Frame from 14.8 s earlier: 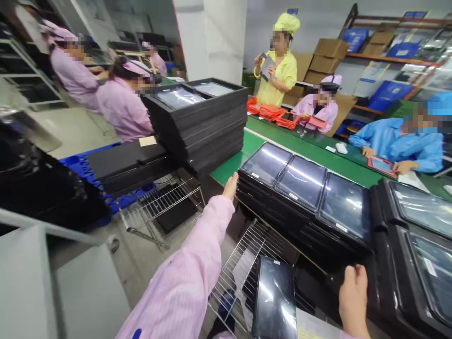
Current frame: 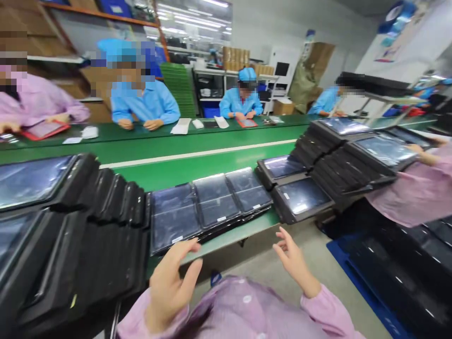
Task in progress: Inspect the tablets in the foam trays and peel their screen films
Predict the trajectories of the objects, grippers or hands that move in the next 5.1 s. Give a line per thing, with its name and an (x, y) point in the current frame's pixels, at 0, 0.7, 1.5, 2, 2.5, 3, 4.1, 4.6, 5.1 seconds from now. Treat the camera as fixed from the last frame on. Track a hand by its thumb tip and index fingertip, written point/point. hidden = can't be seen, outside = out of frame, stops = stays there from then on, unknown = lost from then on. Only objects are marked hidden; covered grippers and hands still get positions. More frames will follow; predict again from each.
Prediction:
clear screen film: (174, 216) (174, 216) (160, 207) (172, 217) (159, 248) (176, 216) (176, 204) stops
clear screen film: (215, 200) (215, 200) (215, 200) (215, 200) (215, 200) (215, 200) (210, 197) (209, 177) (212, 192)
left hand: (193, 254)/(189, 245) (151, 261)/(159, 243) (127, 233)/(129, 235) (144, 245)/(146, 250) (161, 258)/(169, 249) (190, 191)/(182, 187) (197, 202)/(193, 188) (188, 202)/(199, 194) (234, 210)/(241, 210)
right hand: (277, 243)/(277, 228) (236, 213)/(237, 207) (212, 213)/(210, 208) (190, 195)/(194, 194) (166, 238)/(167, 246) (225, 182)/(222, 180) (237, 205)/(223, 208) (221, 180)/(218, 184) (248, 169)/(244, 168)

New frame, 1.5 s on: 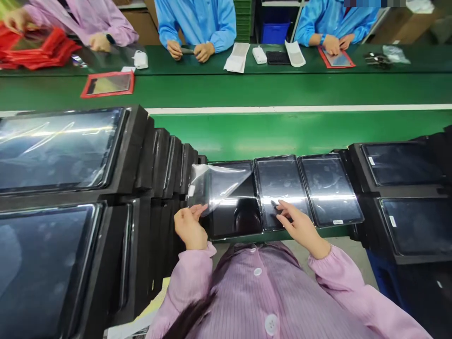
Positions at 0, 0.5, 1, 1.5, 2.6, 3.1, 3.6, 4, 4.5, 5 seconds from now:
clear screen film: (218, 186) (232, 205) (224, 253) (233, 200) (239, 193) stops
clear screen film: (281, 191) (281, 191) (281, 191) (281, 191) (277, 190) (278, 159) (281, 185) stops
clear screen film: (331, 189) (331, 189) (331, 189) (331, 189) (331, 189) (331, 189) (331, 189) (326, 192) (315, 212) (311, 178)
left hand: (187, 209)/(189, 211) (205, 232)/(206, 235) (220, 245)/(226, 235) (249, 170)/(238, 161) (258, 190)/(255, 169) (247, 187)/(259, 177) (305, 216)/(312, 216) (305, 206)/(304, 185) (305, 197)/(300, 185) (287, 183)/(296, 175)
right hand: (279, 215)/(274, 203) (251, 180)/(252, 175) (240, 261)/(238, 266) (297, 171)/(291, 164) (309, 209)/(290, 209) (292, 168)/(287, 172) (328, 153)/(321, 150) (332, 163)/(329, 168) (359, 206)/(344, 208) (329, 182)/(331, 186)

